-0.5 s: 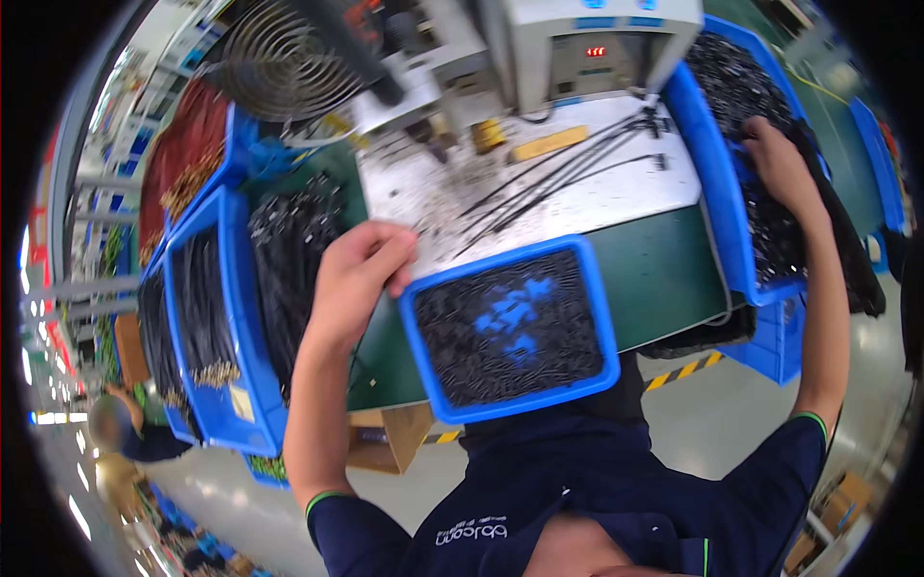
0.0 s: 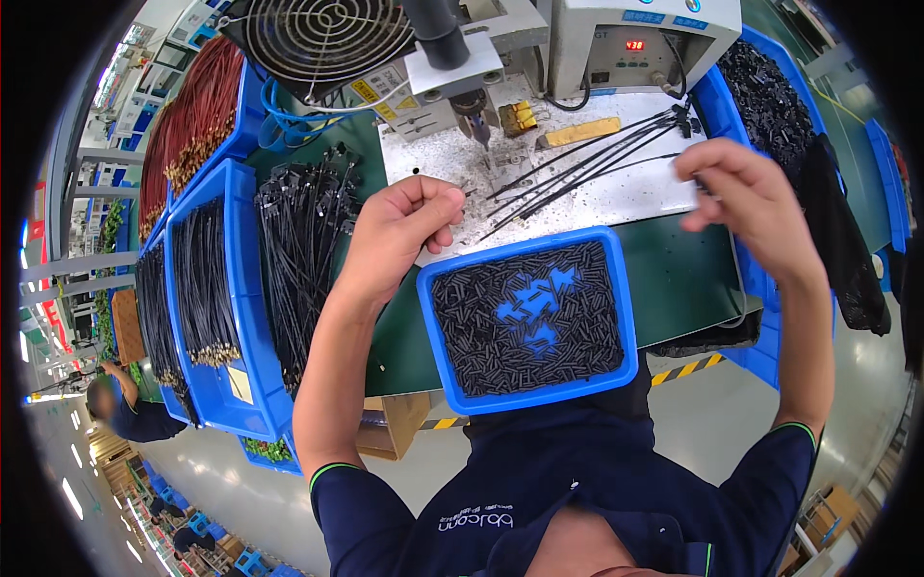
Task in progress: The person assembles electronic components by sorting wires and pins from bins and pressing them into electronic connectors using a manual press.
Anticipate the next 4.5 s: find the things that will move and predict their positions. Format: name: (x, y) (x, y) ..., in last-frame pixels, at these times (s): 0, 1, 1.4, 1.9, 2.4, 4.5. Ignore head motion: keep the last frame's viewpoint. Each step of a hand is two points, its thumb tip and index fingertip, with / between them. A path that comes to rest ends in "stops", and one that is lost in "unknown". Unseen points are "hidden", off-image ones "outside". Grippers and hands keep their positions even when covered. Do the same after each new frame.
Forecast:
small black connector: (700, 182) (530, 148) (519, 158) (506, 164) hidden (502, 166)
small metal wire pin: (468, 193) (475, 157) (479, 161) (480, 160) (485, 166) (486, 166)
left hand: (452, 197)/(456, 205) (464, 166)/(469, 174) (467, 165)/(469, 177) stops
right hand: (700, 171)/(676, 166) (524, 163)/(514, 146) (519, 167)/(516, 152) (514, 171)/(511, 158) unknown

